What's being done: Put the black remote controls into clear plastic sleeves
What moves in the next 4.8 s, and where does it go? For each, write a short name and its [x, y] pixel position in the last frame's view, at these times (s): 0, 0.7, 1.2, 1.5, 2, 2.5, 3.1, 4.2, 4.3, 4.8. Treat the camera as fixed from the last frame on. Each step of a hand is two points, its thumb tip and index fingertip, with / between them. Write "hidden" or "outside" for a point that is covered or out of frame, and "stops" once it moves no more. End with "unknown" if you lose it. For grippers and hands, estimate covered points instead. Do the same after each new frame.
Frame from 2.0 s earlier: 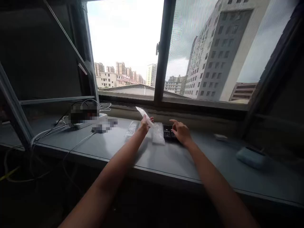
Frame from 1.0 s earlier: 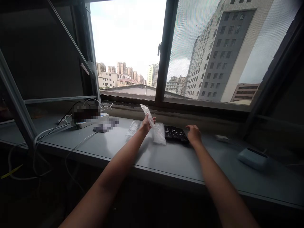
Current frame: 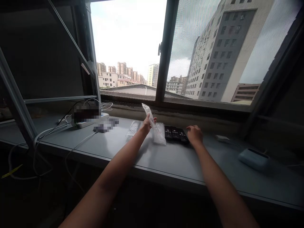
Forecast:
clear plastic sleeve: [150, 117] [149, 116] [147, 117] [146, 117] [139, 120] [135, 120] [136, 118] [138, 115] [138, 115] [147, 115]
black remote control: [183, 136] [184, 133] [184, 133] [184, 131] [166, 125] [161, 126] [159, 130] [162, 127] stops
left hand: [149, 113]/[152, 115] [149, 113]/[151, 115] [147, 114]/[149, 115] [143, 115]/[147, 115] [136, 115]/[140, 115] [133, 116]/[136, 117] [133, 114]/[135, 115] unknown
right hand: [190, 131]/[186, 129] [186, 133]/[186, 132] [187, 137]/[187, 135] [187, 134]/[187, 132] [170, 128]/[167, 124] [164, 131]/[161, 125] [162, 133]/[161, 130] [164, 132]/[163, 127] [164, 132]/[163, 127] [165, 130]/[166, 122]

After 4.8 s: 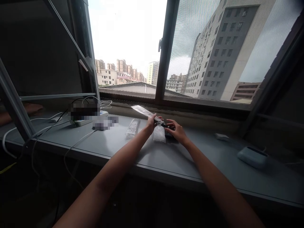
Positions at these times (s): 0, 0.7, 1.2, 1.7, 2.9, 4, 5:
clear plastic sleeve: [146, 113] [148, 118] [151, 112] [159, 113] [155, 118] [153, 124] [160, 124]
black remote control: [162, 124] [161, 122] [164, 123] [165, 125] [159, 125] [156, 127] [163, 126]
left hand: [155, 111]/[157, 114] [153, 117]/[154, 114] [157, 116]/[161, 117] [164, 120]/[166, 122] [153, 114]/[159, 114] unknown
right hand: [164, 128]/[166, 120] [164, 129]/[162, 117] [162, 131]/[167, 116] [161, 134]/[162, 118] [161, 135]/[158, 121] [161, 136]/[156, 125] [163, 129]/[162, 123]

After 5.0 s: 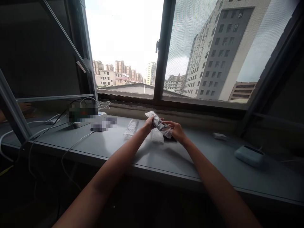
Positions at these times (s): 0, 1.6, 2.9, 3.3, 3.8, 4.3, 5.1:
clear plastic sleeve: [159, 124] [146, 127] [134, 128] stops
black remote control: [161, 126] [146, 128] [135, 129] stops
clear plastic sleeve: [157, 136] [157, 136] [157, 136] [157, 131] [163, 122] [165, 122] [166, 123]
left hand: [154, 116]/[159, 117] [147, 121]/[144, 117] [142, 130]/[145, 125] [147, 125]/[148, 125] [167, 125]/[166, 126] [165, 123]/[166, 124] [166, 122]/[165, 122]
right hand: [162, 129]/[161, 124] [158, 135]/[155, 135] [156, 142]/[154, 138] [160, 135]/[158, 136] [166, 121]/[171, 126] [167, 124]/[167, 125] [169, 124]/[168, 126]

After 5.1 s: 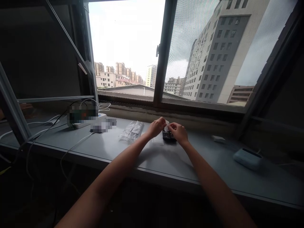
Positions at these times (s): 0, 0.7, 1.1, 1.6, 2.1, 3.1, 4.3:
clear plastic sleeve: [166, 125] [167, 127] [168, 125] [170, 120] [157, 120] [142, 119] hidden
black remote control: [173, 137] [173, 137] [173, 137] [173, 137] [173, 137] [173, 137] [170, 131]
left hand: [166, 125]/[165, 125] [168, 127]/[167, 129] [169, 129]/[169, 129] [162, 119]/[162, 121] [157, 116]/[158, 119] [138, 114]/[141, 116] unknown
right hand: [168, 126]/[168, 128] [169, 127]/[170, 130] [169, 128]/[171, 127] [176, 125]/[170, 123] [170, 128]/[165, 121] [173, 129]/[170, 131] [178, 137]/[176, 134]

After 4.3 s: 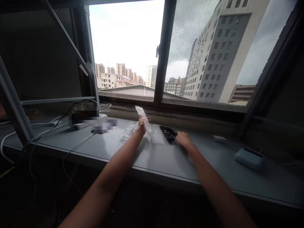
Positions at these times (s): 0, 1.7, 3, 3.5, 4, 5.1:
clear plastic sleeve: hidden [136, 120] [154, 118] [151, 125] [159, 124] [161, 125]
black remote control: [170, 131] [158, 131] [160, 128] [155, 131] [160, 129] [162, 127]
right hand: [178, 137]/[176, 134] [163, 136]/[159, 131] [160, 135]/[159, 121] [158, 141]/[155, 127] [160, 138]/[158, 126] [165, 130]/[166, 122]

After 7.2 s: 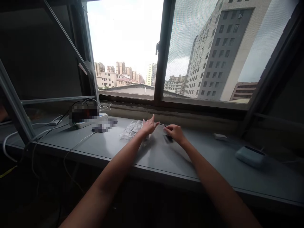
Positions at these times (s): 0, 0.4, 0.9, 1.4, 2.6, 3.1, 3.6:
clear plastic sleeve: [161, 129] [164, 123] [164, 124] [166, 123] [159, 120] [159, 119] [156, 118]
left hand: [158, 123]/[156, 118] [169, 125]/[168, 128] [168, 127]/[166, 131] [167, 128]/[165, 132] [157, 111]/[160, 117] [160, 114]/[158, 116] [157, 113]/[155, 115]
right hand: [164, 128]/[163, 130] [169, 122]/[167, 124] [169, 127]/[167, 127] [172, 127]/[171, 123] [169, 127]/[163, 119] stops

